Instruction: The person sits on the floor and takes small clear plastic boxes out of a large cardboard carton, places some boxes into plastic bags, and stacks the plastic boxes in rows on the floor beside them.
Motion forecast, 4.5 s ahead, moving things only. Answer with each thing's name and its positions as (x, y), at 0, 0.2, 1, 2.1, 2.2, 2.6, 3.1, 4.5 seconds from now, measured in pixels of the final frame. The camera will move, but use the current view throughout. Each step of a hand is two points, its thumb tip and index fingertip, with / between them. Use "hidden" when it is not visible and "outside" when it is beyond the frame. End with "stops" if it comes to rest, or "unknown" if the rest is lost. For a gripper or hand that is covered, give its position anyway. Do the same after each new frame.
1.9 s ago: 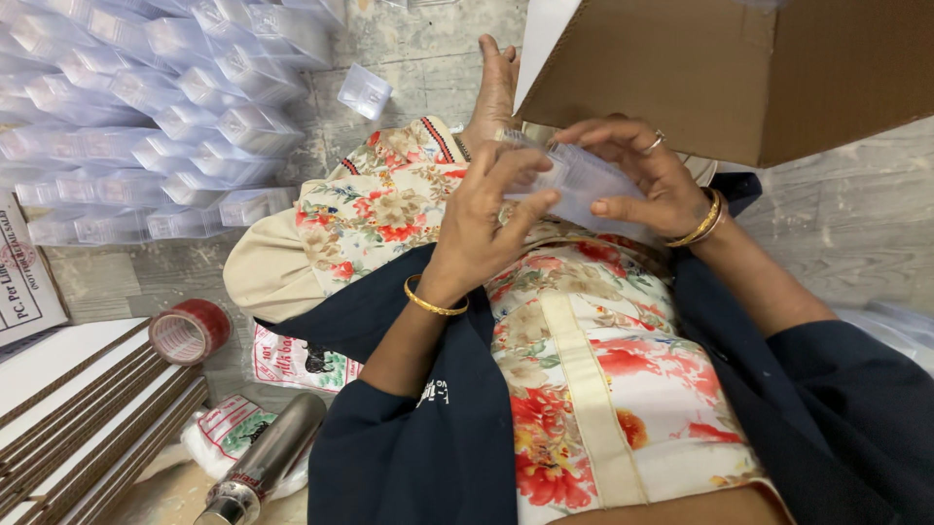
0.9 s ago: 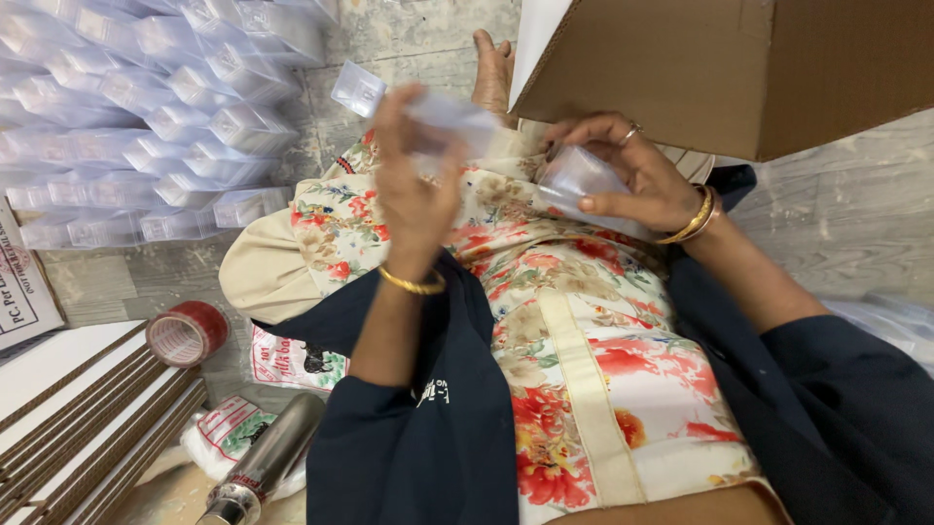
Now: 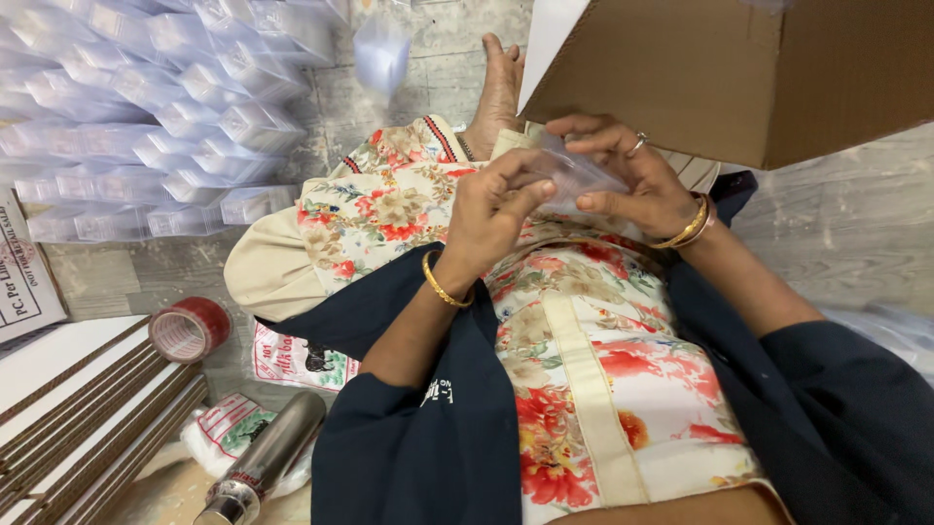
stack of clear plastic boxes: (576, 182) (574, 181) (573, 175) (333, 163) (336, 157) (374, 125) hidden hidden
stack of clear plastic boxes: (381, 55) (381, 55) (381, 55) (381, 55) (381, 55) (378, 22) (379, 42) hidden
left hand: (549, 187)/(556, 163) (537, 180)/(547, 163) (477, 159)/(483, 140) (324, 181)/(315, 167) (328, 169)/(321, 156) (339, 96)/(349, 100) (392, 103)/(356, 17) (319, 110)/(264, 77)
right hand: (581, 204)/(573, 149) (580, 202)/(560, 149) (573, 195)/(565, 137) outside (366, 50)/outside outside unknown

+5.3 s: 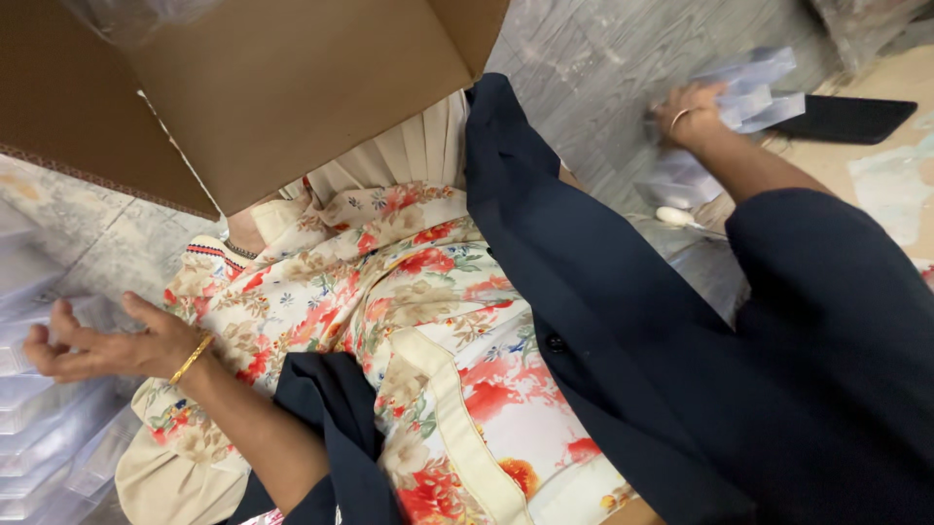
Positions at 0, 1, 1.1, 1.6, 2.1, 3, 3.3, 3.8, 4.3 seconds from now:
stack of clear plastic boxes: (693, 105) (670, 34) (655, 21) (524, 126) (291, 246) (85, 309) (55, 306) (48, 301) (48, 301)
stack of clear plastic boxes: (752, 69) (752, 69) (752, 69) (752, 69) (752, 69) (752, 69) (694, 42) outside (504, 7)
left hand: (128, 296)/(63, 308) (148, 305)/(85, 303) (146, 306)/(82, 302) (317, 249)/(267, 240) (383, 261)/(343, 266) (91, 276)/(1, 353) (63, 280)/outside (87, 296)/(22, 374) (98, 297)/(31, 357)
right hand: (649, 150)/(647, 102) (640, 57)/(611, 25) (619, 47)/(619, 11) (541, 71)/(474, 68) (334, 168)/(290, 171) (731, 38)/(755, 30) (683, 35)/(700, 11) (506, 4)/outside (478, 34)/outside

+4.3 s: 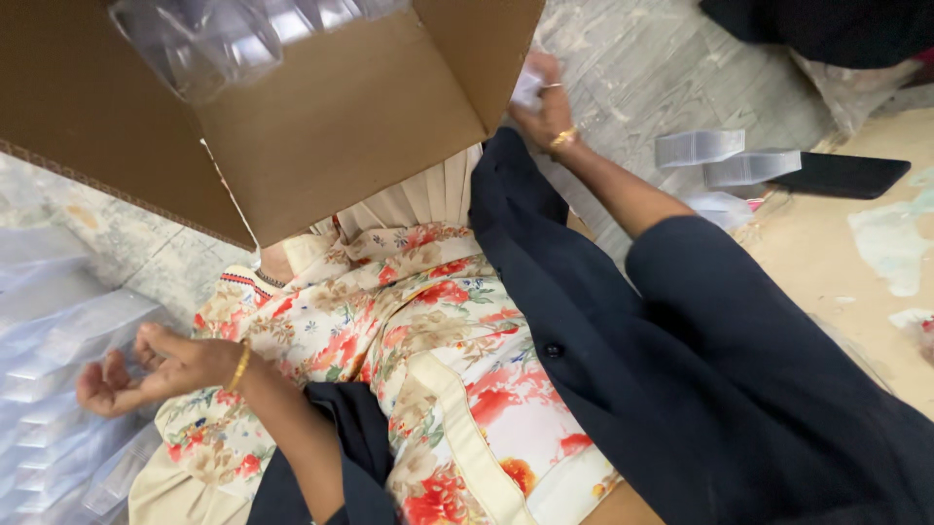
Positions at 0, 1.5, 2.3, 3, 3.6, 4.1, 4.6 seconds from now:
stack of clear plastic boxes: (527, 88) (87, 405) hidden hidden hidden hidden hidden
stack of clear plastic boxes: (699, 147) (691, 146) (625, 152) (327, 254) (134, 315) (134, 320) (92, 357)
stack of clear plastic boxes: (718, 210) (718, 210) (718, 210) hidden hidden hidden (630, 114)
left hand: (136, 324)/(70, 378) (80, 373)/(54, 463) (204, 314)/(133, 358) (375, 258)/(320, 246) (158, 279)/(117, 346) (169, 284)/(150, 350) (241, 226)/(196, 245)
right hand: (500, 97)/(526, 42) (675, 171)/(668, 128) (602, 138)/(582, 131) (520, 160)/(496, 166) (695, 168)/(683, 155) (688, 179)/(664, 155) (595, 108)/(575, 102)

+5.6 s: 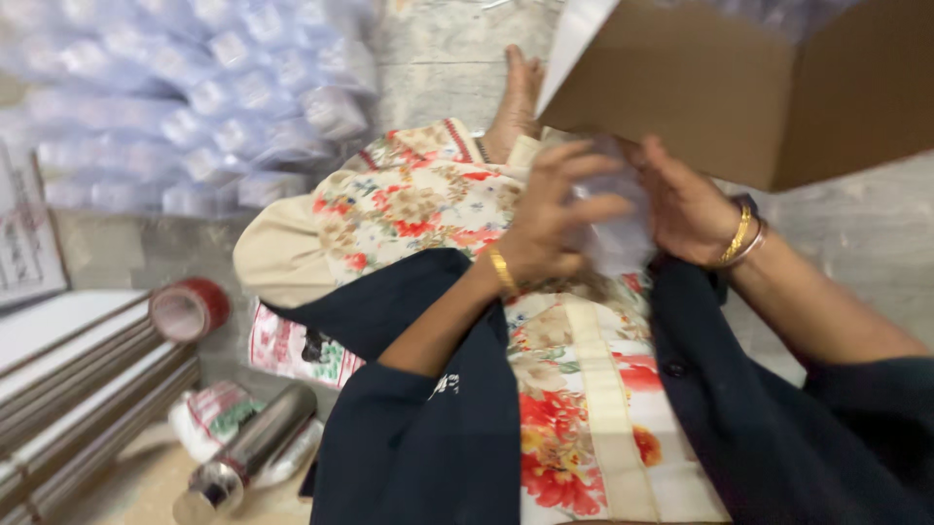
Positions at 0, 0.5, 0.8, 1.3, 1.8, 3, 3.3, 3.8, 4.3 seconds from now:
stack of clear plastic boxes: (613, 211) (338, 117) (343, 105) (352, 85) (352, 85) hidden hidden hidden hidden
stack of clear plastic boxes: hidden (823, 426) (823, 426) (820, 371) (726, 286) (378, 72) (334, 56) stops
stack of clear plastic boxes: hidden hidden hidden (912, 427) (912, 427) hidden hidden hidden (759, 261)
left hand: (593, 260)/(608, 200) (349, 89)/(279, 96) unknown
right hand: (655, 147)/(602, 152) (752, 328)/(772, 326) (787, 419)/(822, 379) (782, 387)/(797, 333) (733, 254)/(694, 211) (848, 418)/(873, 369) (845, 418)/(860, 381) (833, 418)/(843, 388) (822, 244)/(745, 164)

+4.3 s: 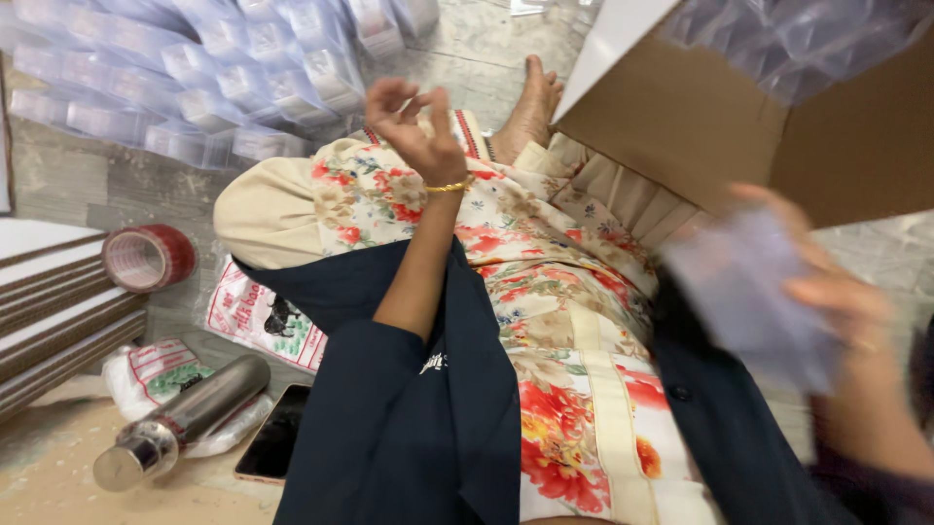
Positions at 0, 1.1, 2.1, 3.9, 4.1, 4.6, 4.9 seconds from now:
stack of clear plastic boxes: (752, 299) outside hidden outside stops
stack of clear plastic boxes: (269, 144) (269, 144) (176, 65) (168, 65) stops
short stack of clear plastic boxes: hidden hidden hidden hidden hidden (414, 36) (483, 108)
left hand: (438, 94)/(387, 86) (316, 150)/(228, 188) (225, 45)/(163, 98) (348, 58)/(344, 50) (351, 54)/(345, 47) (420, 45)/(402, 30) (477, 103)/(478, 104)
right hand: (806, 293)/(743, 211) (391, 94)/outside unknown

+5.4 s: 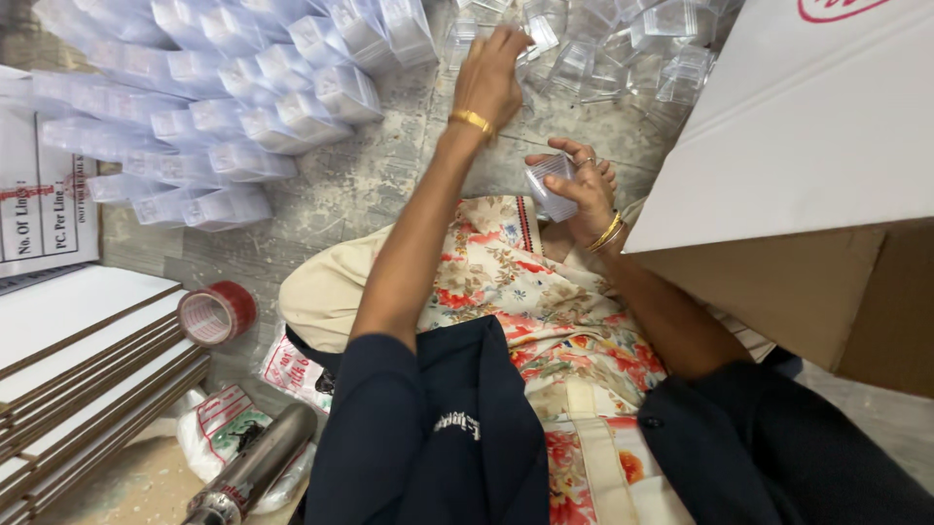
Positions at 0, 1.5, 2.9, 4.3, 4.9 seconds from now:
short stack of clear plastic boxes: (553, 185) (573, 201) (549, 179) (527, 213) (542, 189)
small clear plastic box: (462, 46) (462, 46) (462, 46) (462, 46) (493, 5)
left hand: (517, 69)/(533, 51) (563, 86)/(552, 75) (558, 131)/(555, 128) (559, 175)/(559, 118) (495, 31)/outside
right hand: (548, 181)/(552, 143) (552, 206)/(571, 162) (539, 197)/(574, 139) (527, 241)/(542, 175) (530, 212)/(551, 150)

